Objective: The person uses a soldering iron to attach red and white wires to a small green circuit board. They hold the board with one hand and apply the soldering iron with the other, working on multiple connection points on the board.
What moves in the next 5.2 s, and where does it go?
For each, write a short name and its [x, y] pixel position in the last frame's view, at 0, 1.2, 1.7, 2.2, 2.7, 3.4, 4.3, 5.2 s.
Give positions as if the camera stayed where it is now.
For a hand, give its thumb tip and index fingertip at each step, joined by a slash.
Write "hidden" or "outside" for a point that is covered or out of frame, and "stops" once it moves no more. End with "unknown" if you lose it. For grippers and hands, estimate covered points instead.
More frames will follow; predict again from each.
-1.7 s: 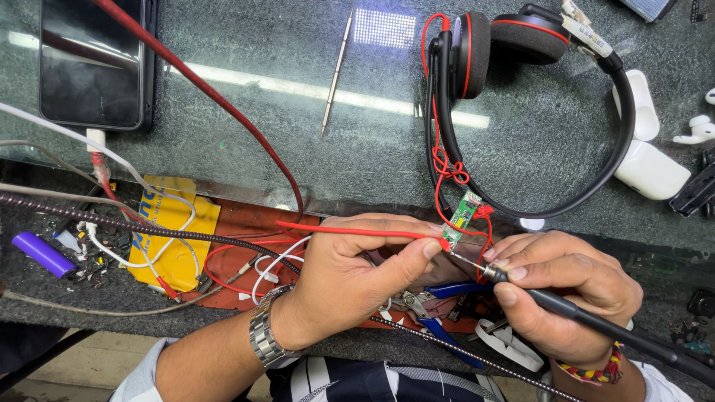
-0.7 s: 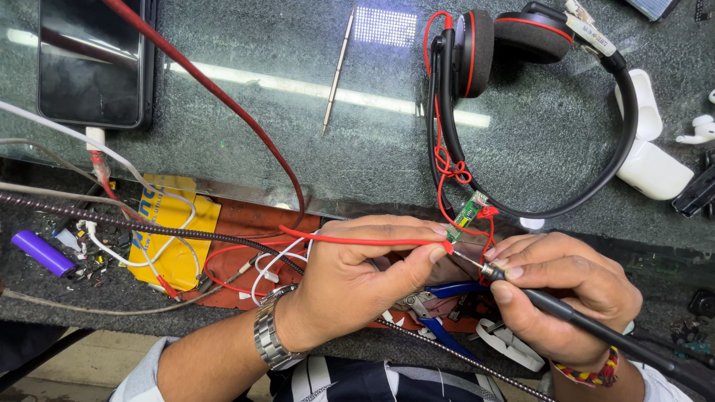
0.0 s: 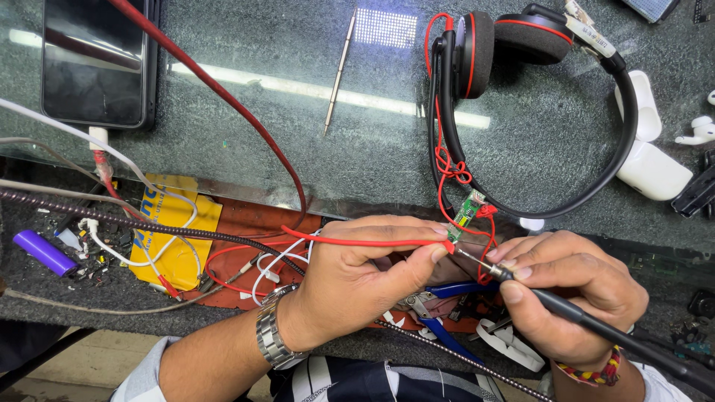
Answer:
black soldering iron: [570, 312] [547, 293] [574, 311] [522, 338] [515, 332] [532, 325] [532, 324] [557, 338]
right hand: [510, 279]/[522, 275] [476, 253]/[516, 251] [568, 342]/[536, 282] [474, 302]/[502, 299] [469, 296]/[491, 297] [480, 291]/[510, 282] [481, 290]/[511, 284] [499, 299]/[527, 289]

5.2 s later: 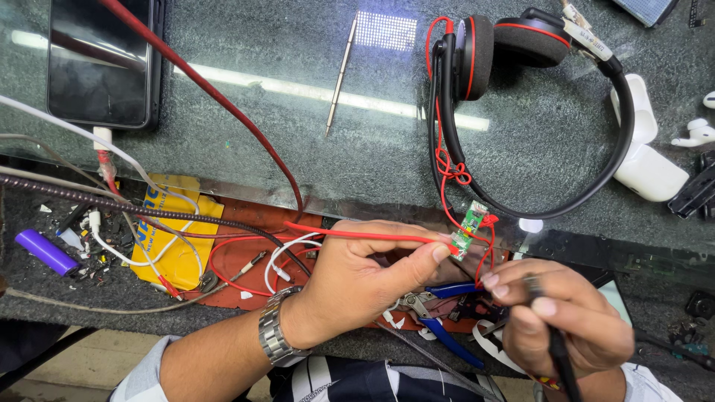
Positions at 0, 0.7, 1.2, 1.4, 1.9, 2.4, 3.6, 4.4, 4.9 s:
black soldering iron: [555, 338] [543, 314] [579, 317] [554, 321] [551, 322] [559, 315] stops
small green circuit board: [469, 229] [460, 265] [449, 235] [445, 228] stops
thick red wire: [370, 236] [379, 243] [369, 242] [365, 244] stops
left hand: [438, 257]/[451, 242] [442, 280]/[459, 263] [435, 255]/[448, 238] [433, 251]/[446, 231] stops
right hand: [498, 299]/[526, 289] [465, 296]/[524, 281] [604, 342]/[546, 286] [505, 289]/[518, 286] [494, 292]/[512, 287] [504, 282]/[516, 272] [502, 279]/[513, 272] unknown

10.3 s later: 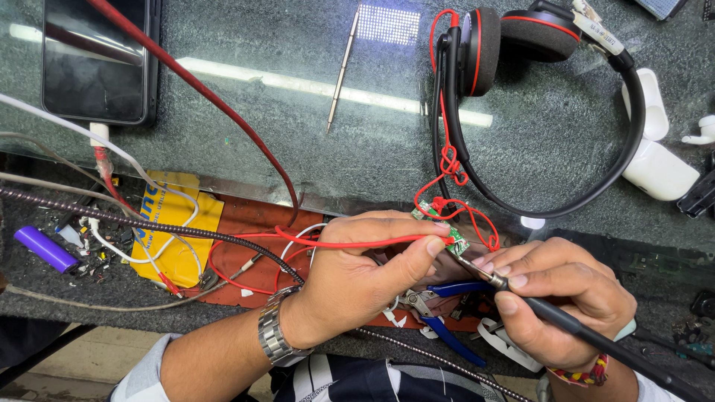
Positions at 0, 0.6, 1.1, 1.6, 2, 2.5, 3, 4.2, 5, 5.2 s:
black soldering iron: [564, 320] [547, 327] [559, 328] [571, 315] stops
right hand: [503, 289]/[516, 279] [483, 296]/[502, 301] [493, 293]/[512, 292] [506, 283]/[526, 272] [507, 284]/[526, 272] [505, 284]/[525, 273] [507, 282]/[522, 272] [503, 282]/[521, 273] [501, 284]/[515, 276] [501, 286]/[516, 278]

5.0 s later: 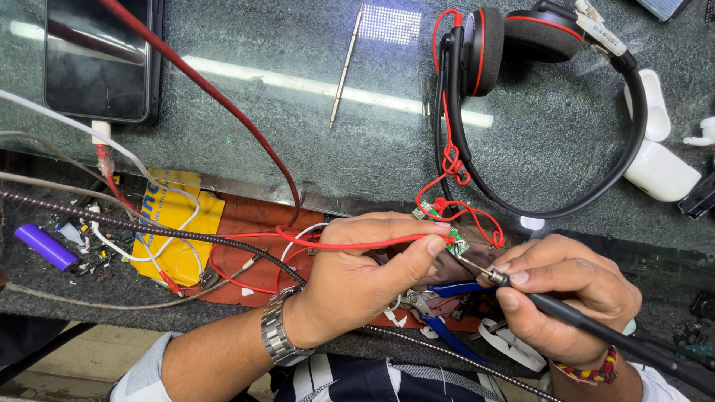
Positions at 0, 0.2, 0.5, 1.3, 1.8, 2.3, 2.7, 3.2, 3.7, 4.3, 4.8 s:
black soldering iron: [567, 314] [568, 313] [568, 313] [568, 313] [573, 317] [578, 311] [623, 304] [610, 291] [572, 297] [557, 284] [550, 274]
small green circuit board: [442, 227] [444, 228] [443, 227] [444, 229] [443, 228] [443, 223] [438, 218] [440, 220] [439, 221] [428, 199] [425, 202]
thick red wire: [364, 246] [366, 246] [364, 245] [366, 243] [364, 248] [362, 235] [358, 225] [358, 215] [358, 211] [354, 206] [348, 211]
left hand: [436, 249]/[446, 232] [436, 249]/[446, 232] [437, 248]/[447, 231] [434, 245]/[446, 229] [437, 249]/[446, 231] [430, 243]/[443, 224] [423, 232]/[432, 210] [421, 227]/[418, 200] [422, 222]/[413, 193] [405, 208]/[396, 191] [371, 255]/[369, 244]
right hand: [502, 285]/[516, 277] [502, 286]/[517, 279] [503, 286]/[517, 278] [500, 288]/[515, 280] [508, 293]/[528, 286] [529, 279]/[547, 265] [618, 278]/[614, 244] [553, 230]/[596, 227] [508, 241]/[550, 231] [497, 227]/[527, 215] [493, 222]/[520, 208]

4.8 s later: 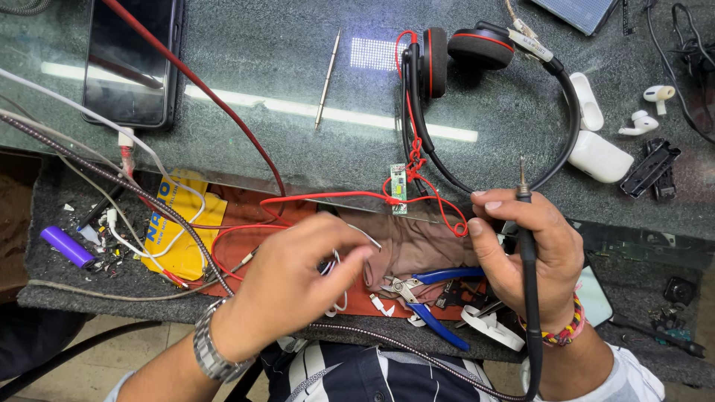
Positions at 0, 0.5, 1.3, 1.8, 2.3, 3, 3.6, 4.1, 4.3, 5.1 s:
black soldering iron: [528, 266] [529, 267] [582, 279] [530, 310] [516, 309] [547, 310] [510, 311] [507, 307] stops
thin white wire: [331, 268] [279, 243] [277, 247] [295, 269] stops
left hand: [363, 254]/[360, 244] [358, 252]/[363, 241] [359, 279]/[368, 268] [420, 290]/[421, 279] [427, 285]/[431, 266] [408, 257]/[406, 249] [403, 250]/[403, 245] stops
right hand: [475, 221]/[496, 205] [477, 221]/[498, 208] [522, 228]/[551, 215] [460, 289]/[485, 276] [455, 284]/[472, 276] [527, 314]/[503, 271] [463, 281]/[484, 276] [453, 274]/[474, 267] stops

